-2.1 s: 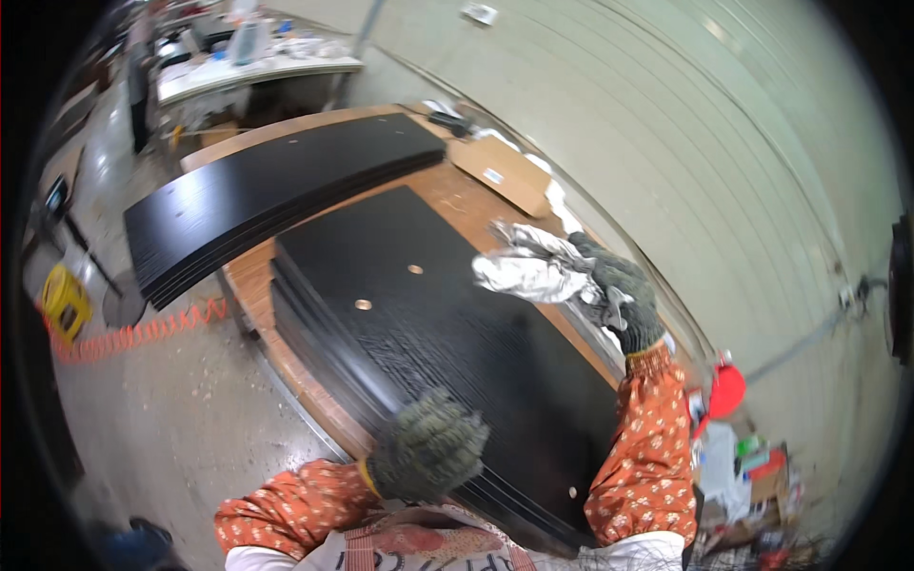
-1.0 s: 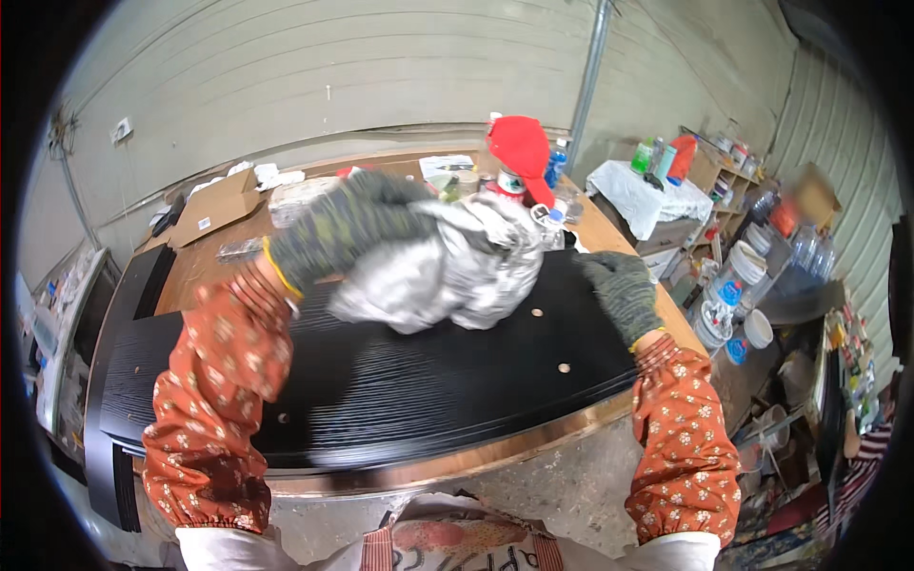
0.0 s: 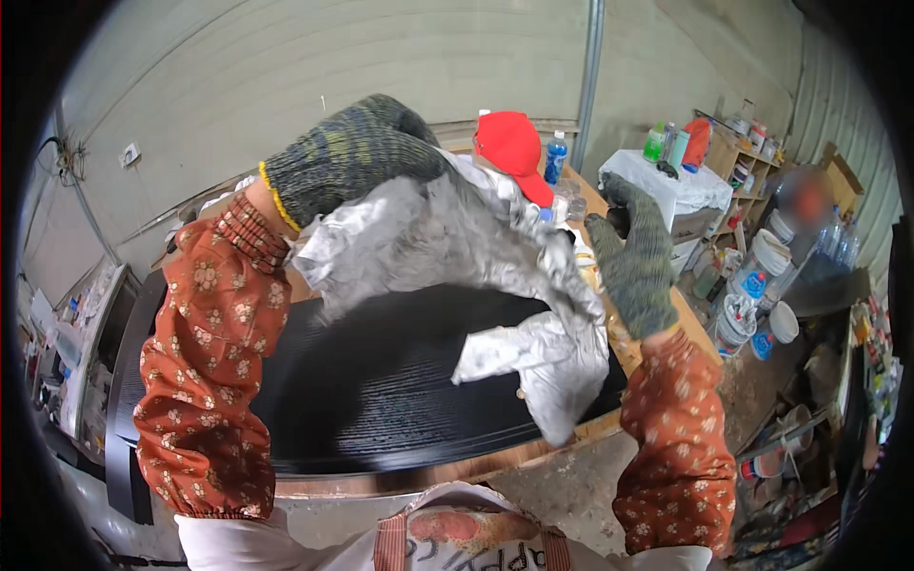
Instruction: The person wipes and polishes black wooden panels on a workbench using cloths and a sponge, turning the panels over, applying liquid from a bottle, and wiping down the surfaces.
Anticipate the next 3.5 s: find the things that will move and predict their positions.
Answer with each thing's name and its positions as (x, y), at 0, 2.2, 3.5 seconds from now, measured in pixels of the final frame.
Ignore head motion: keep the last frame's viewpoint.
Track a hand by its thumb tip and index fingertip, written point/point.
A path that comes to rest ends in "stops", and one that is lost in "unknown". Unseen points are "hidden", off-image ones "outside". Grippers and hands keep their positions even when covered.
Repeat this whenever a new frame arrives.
white wiping cloth: (471, 264) (731, 319) (718, 220)
left hand: (434, 174)/(442, 165) (727, 307)/(719, 292) (659, 234)/(670, 188)
right hand: (596, 230)/(613, 188) (719, 310)/(719, 287) (705, 233)/(705, 206)

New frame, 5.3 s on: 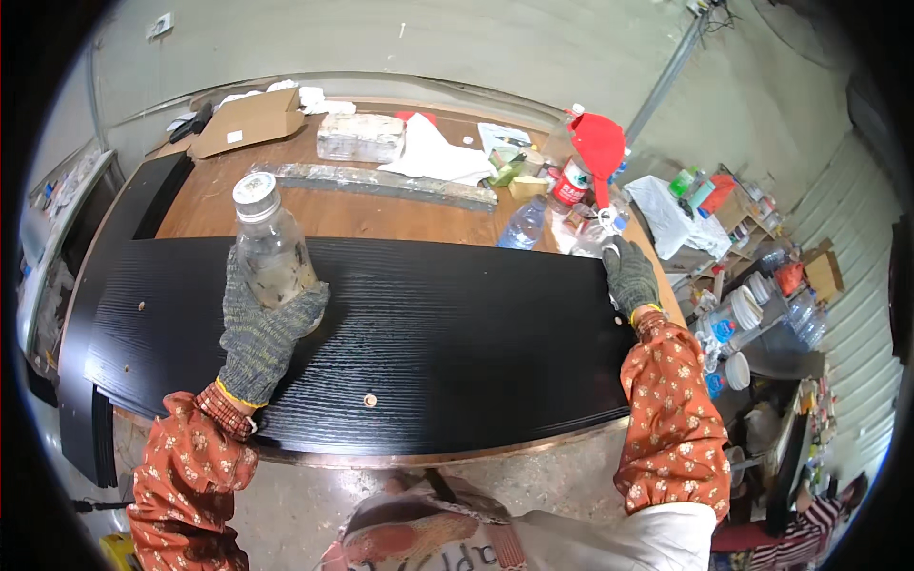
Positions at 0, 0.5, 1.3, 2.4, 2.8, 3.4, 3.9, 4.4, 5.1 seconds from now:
white wiping cloth: (611, 271) (652, 323) (535, 374) (372, 287) (462, 258) (176, 240) (552, 241) (609, 278) (468, 391)
clear plastic bottle with white cap: (273, 251) (261, 254) (255, 249) (241, 235) (119, 320) (167, 308) (143, 306) (128, 311) (565, 247)
left hand: (324, 292)/(272, 238) (289, 279)/(261, 242) (285, 274)/(260, 237) (285, 267)/(229, 222) (152, 330)/(110, 302) (189, 338)/(145, 303) (171, 333)/(137, 306) (161, 343)/(124, 308) (544, 312)/(541, 249)
right hand: (586, 253)/(590, 244) (654, 311)/(659, 304) (467, 397)/(463, 365) (362, 335)/(326, 300) (457, 262)/(444, 228) (173, 250)/(171, 227) (542, 253)/(553, 246) (592, 275)/(604, 258) (453, 418)/(427, 375)

